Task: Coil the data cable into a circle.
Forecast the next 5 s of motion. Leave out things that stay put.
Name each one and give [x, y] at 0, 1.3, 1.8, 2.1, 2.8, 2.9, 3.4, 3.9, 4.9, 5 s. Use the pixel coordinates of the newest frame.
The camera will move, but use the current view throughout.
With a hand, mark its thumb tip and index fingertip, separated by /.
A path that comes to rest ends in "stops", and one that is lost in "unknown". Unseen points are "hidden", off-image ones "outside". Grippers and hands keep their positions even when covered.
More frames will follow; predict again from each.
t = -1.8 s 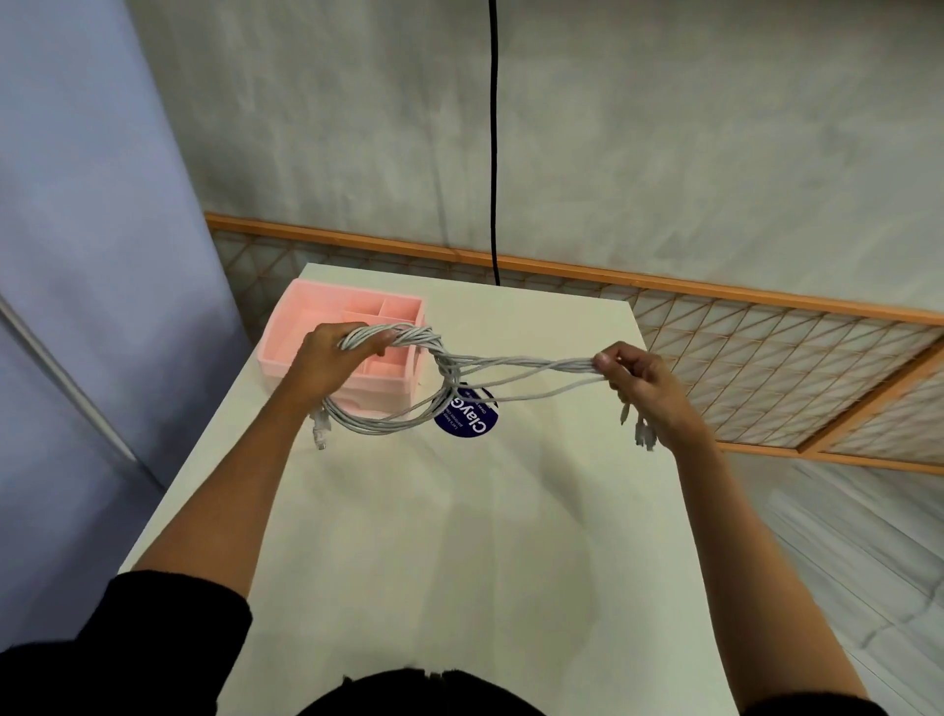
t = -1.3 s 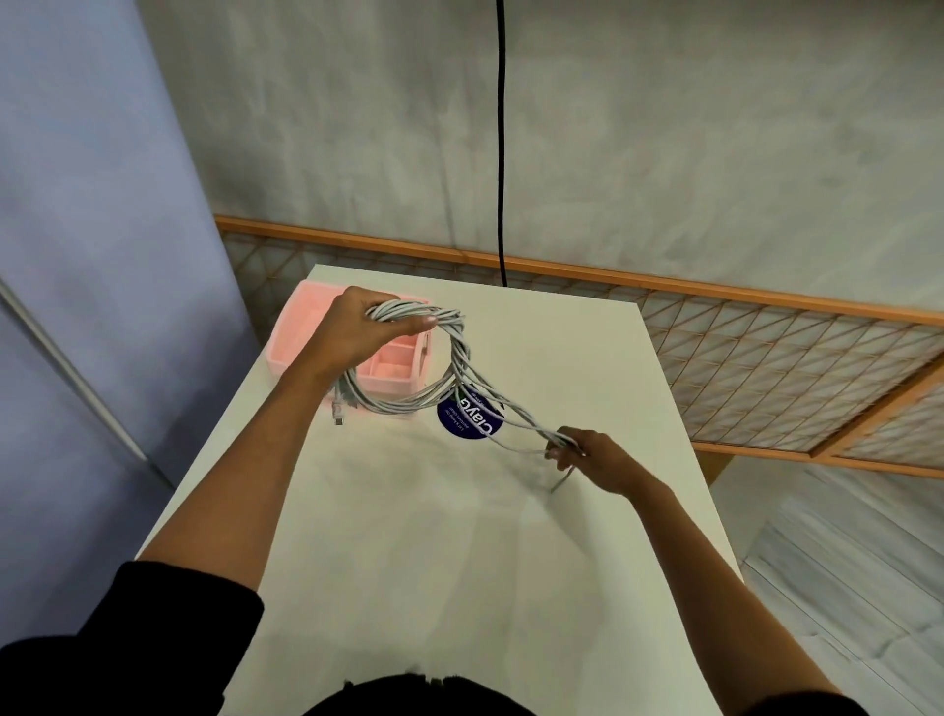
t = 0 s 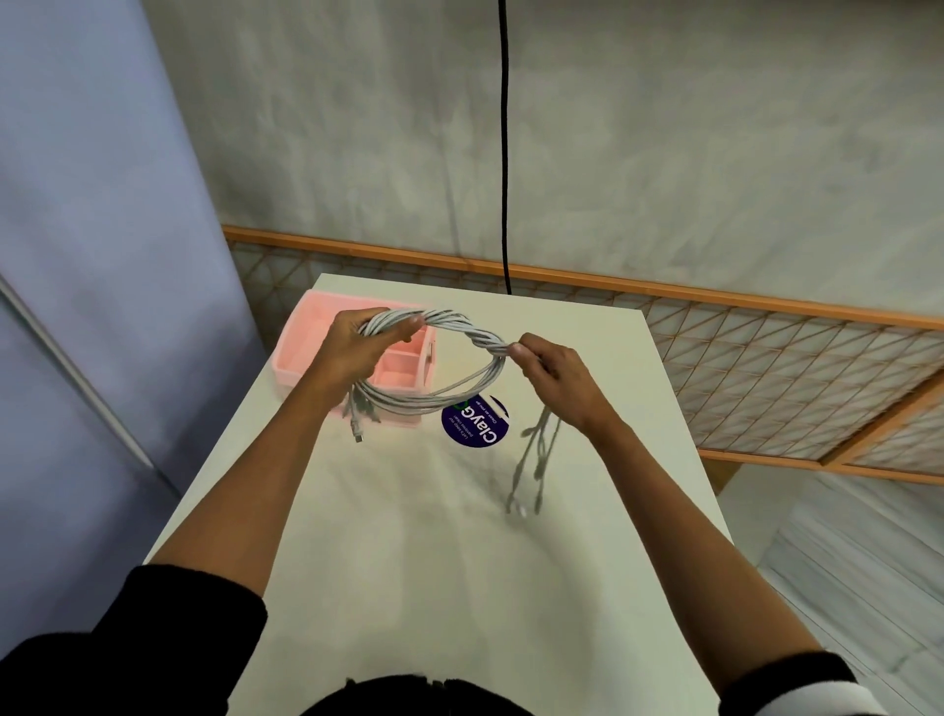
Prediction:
bundle of white data cables: [481, 378] [478, 438] [483, 447] [494, 444] [506, 417] [511, 414] [506, 422] [508, 398] [498, 383] [503, 391]
left hand: [419, 315]/[417, 326] [459, 339]/[452, 383] [481, 373]/[455, 395] [470, 367]/[459, 376] [457, 355]/[442, 383] [456, 367]/[445, 383] [459, 430]/[466, 413] [452, 357]/[451, 372] [459, 296]/[432, 336] [473, 299]/[444, 339]
right hand: [512, 344]/[524, 371] [487, 376]/[498, 385] [495, 371]/[503, 394] [498, 360]/[480, 373] [537, 337]/[511, 346] [540, 335]/[518, 343] [546, 336]/[549, 332] [542, 337]/[551, 336] [505, 383]/[520, 344] [504, 347]/[523, 301]

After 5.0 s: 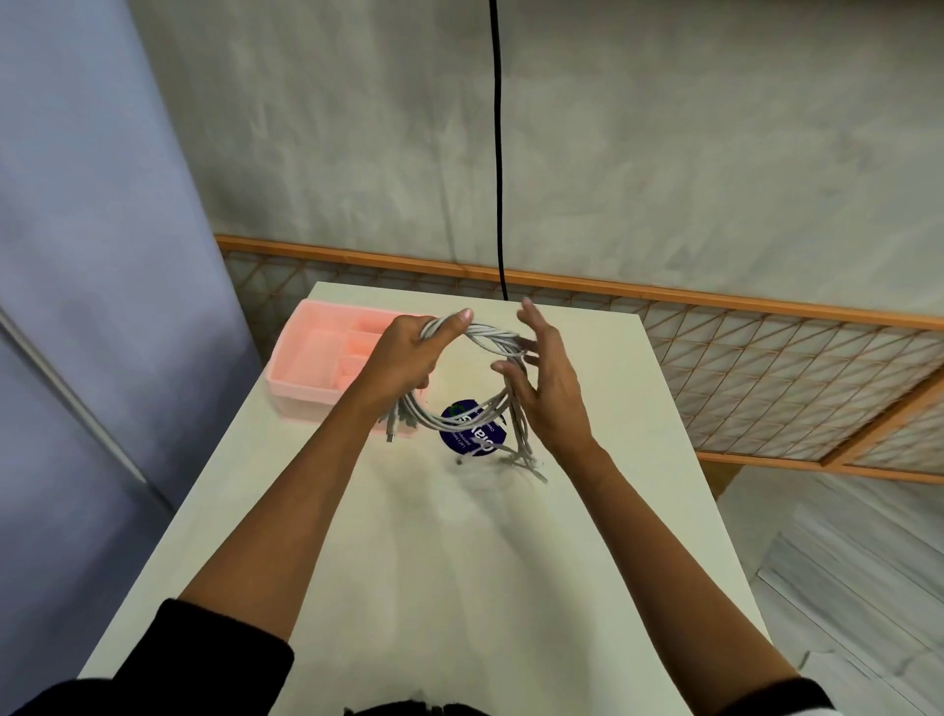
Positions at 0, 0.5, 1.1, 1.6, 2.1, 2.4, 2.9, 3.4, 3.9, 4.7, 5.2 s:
bundle of white data cables: [499, 402] [497, 414] [497, 434] [486, 395] [452, 353] [458, 363] [449, 351] [449, 341] [432, 355] [431, 349] [453, 337]
left hand: [467, 309]/[438, 350] [441, 309]/[423, 350] [438, 312]/[428, 344] [409, 293]/[395, 335] [342, 264]/[343, 307] [347, 267]/[349, 305] [343, 263]/[345, 305] [346, 259]/[343, 308] [321, 263]/[315, 314] [322, 252]/[320, 304] [327, 269]/[328, 315]
right hand: [499, 357]/[517, 310] [493, 336]/[467, 343] [458, 406]/[462, 380] [479, 399]/[474, 386] [535, 385]/[540, 409] [536, 398]/[551, 420] [559, 392]/[553, 411] [555, 389]/[548, 404] [519, 438]/[551, 454] [538, 421]/[541, 443] [568, 391]/[568, 423]

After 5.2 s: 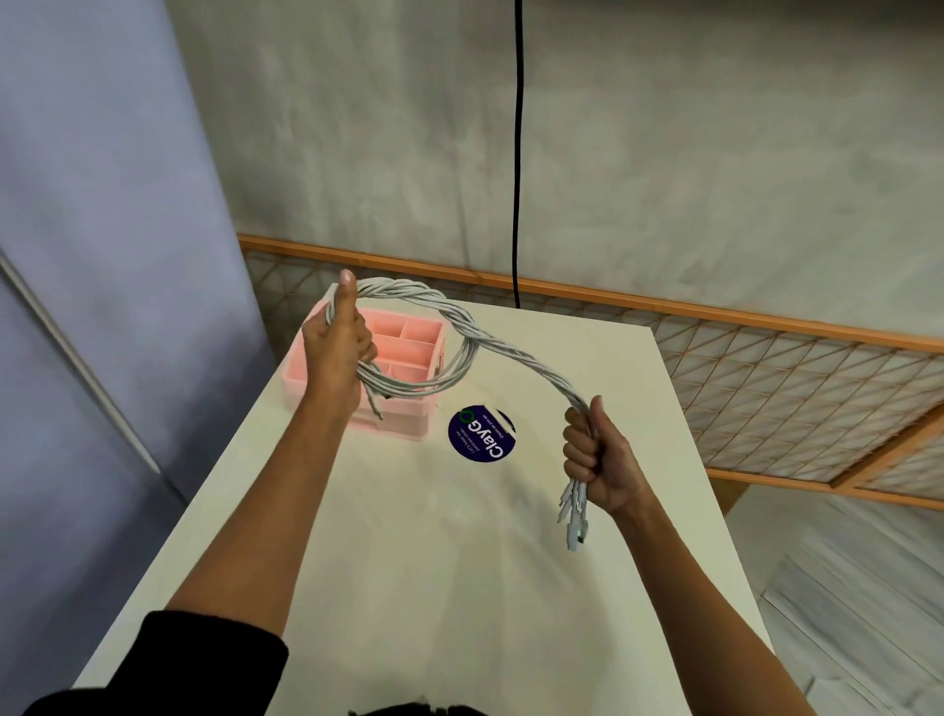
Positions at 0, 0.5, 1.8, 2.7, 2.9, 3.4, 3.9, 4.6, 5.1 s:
bundle of white data cables: [470, 343] [474, 360] [518, 406] [500, 411] [488, 404] [486, 394] [467, 418] [475, 407] [479, 420]
left hand: [351, 272]/[350, 316] [386, 262]/[386, 321] [411, 310]/[410, 364] [399, 315]/[409, 364] [393, 310]/[404, 360] [402, 303]/[412, 359] [393, 294]/[399, 347] [409, 295]/[416, 350] [400, 301]/[406, 355]
right hand: [583, 400]/[581, 432] [502, 454]/[507, 476] [477, 405]/[469, 405] [504, 418]/[470, 393] [503, 386]/[472, 392] [499, 353]/[567, 336] [475, 353]/[478, 383] [511, 328]/[494, 341] [507, 323]/[527, 376]

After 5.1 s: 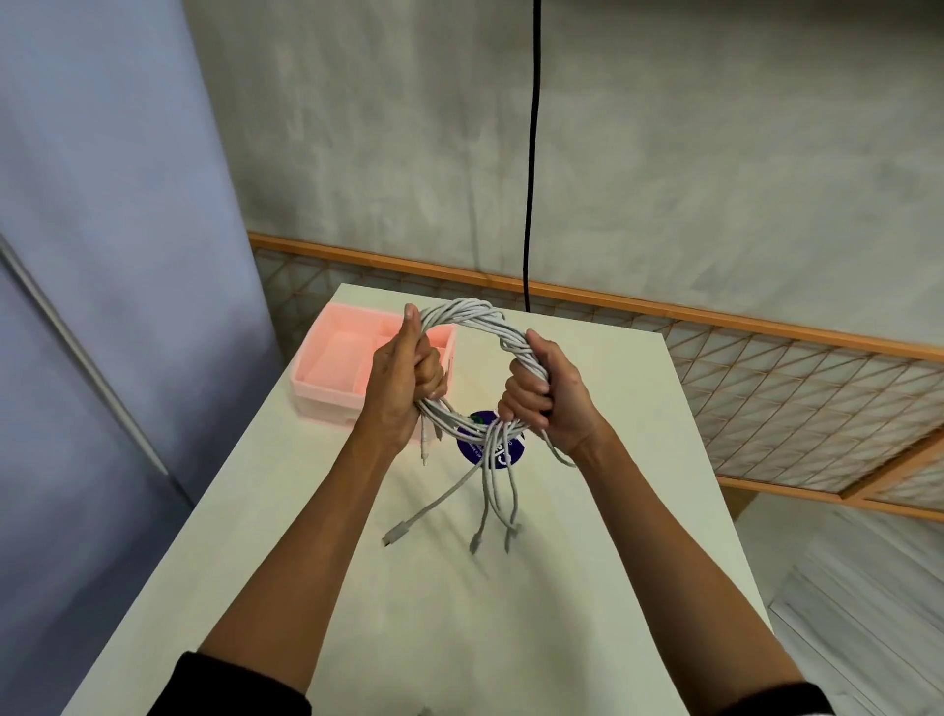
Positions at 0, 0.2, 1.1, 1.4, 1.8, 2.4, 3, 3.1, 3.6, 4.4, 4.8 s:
bundle of white data cables: [493, 433] [502, 426] [528, 478] [525, 479] [508, 479] [510, 478] [493, 475] [495, 482] [517, 460] [526, 425] [499, 395]
left hand: [414, 309]/[420, 365] [409, 319]/[435, 374] [478, 338]/[497, 369] [496, 364]/[497, 401] [502, 373]/[502, 405] [511, 380]/[488, 403] [509, 374]/[486, 394] [507, 373]/[484, 394] [472, 366]/[473, 359] [503, 392]/[514, 426] [456, 364]/[479, 398]
right hand: [522, 333]/[543, 388] [535, 328]/[502, 357] [526, 355]/[527, 400] [522, 369]/[506, 394] [508, 395]/[504, 380] [517, 375]/[503, 380] [508, 391]/[503, 388] [504, 388]/[497, 398] [511, 353]/[511, 378] [530, 336]/[535, 341] [499, 393]/[526, 389]

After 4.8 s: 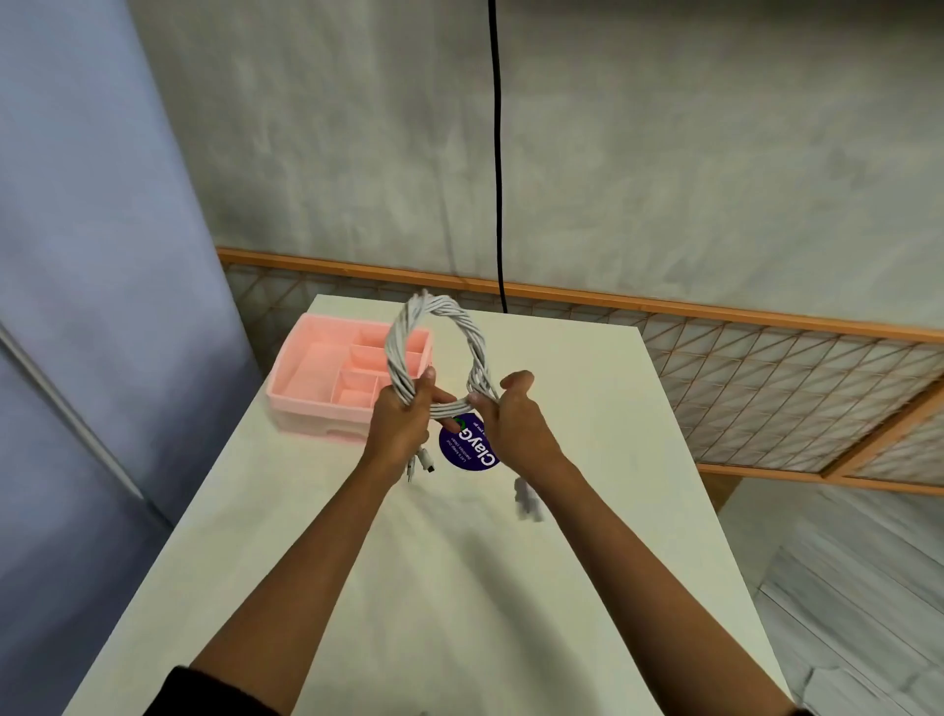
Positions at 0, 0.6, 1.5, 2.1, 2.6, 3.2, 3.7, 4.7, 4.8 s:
bundle of white data cables: [474, 396] [463, 353] [448, 348] [455, 344] [450, 349] [474, 379] [490, 389] [510, 405] [498, 397]
left hand: [429, 368]/[454, 400] [396, 330]/[429, 357] [355, 310]/[393, 329] [374, 301]/[413, 321] [363, 294]/[402, 310] [407, 321]/[444, 354] [438, 371]/[455, 387] [484, 387]/[490, 384] [479, 375]/[485, 372]
right hand: [474, 394]/[501, 389] [507, 365]/[519, 378] [503, 376]/[497, 393] [507, 374]/[516, 383] [474, 399]/[497, 417] [469, 427]/[467, 435] [492, 383]/[488, 363] [497, 411]/[483, 387] [496, 419]/[482, 384]

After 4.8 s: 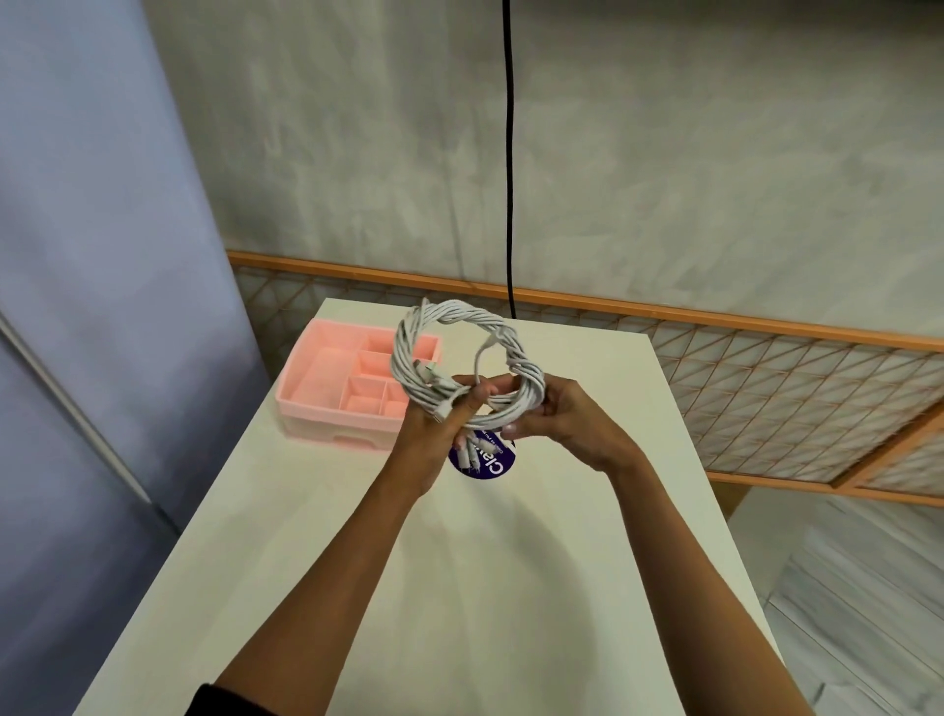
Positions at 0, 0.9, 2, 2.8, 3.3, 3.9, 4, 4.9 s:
bundle of white data cables: [510, 409] [495, 399] [448, 395] [472, 395] [488, 398] [492, 402] [495, 401] [510, 397]
left hand: [491, 386]/[498, 383] [482, 412]/[479, 405] [425, 338]/[443, 355] [447, 356]/[458, 392] [516, 413]/[497, 394] [442, 354]/[469, 395] [455, 357]/[476, 396] [538, 476]/[517, 390]
right hand: [508, 431]/[494, 395] [493, 387]/[491, 385] [455, 394]/[453, 385] [487, 380]/[488, 369] [525, 349]/[524, 353] [517, 326]/[529, 338] [513, 330]/[540, 342] [551, 356]/[559, 356]

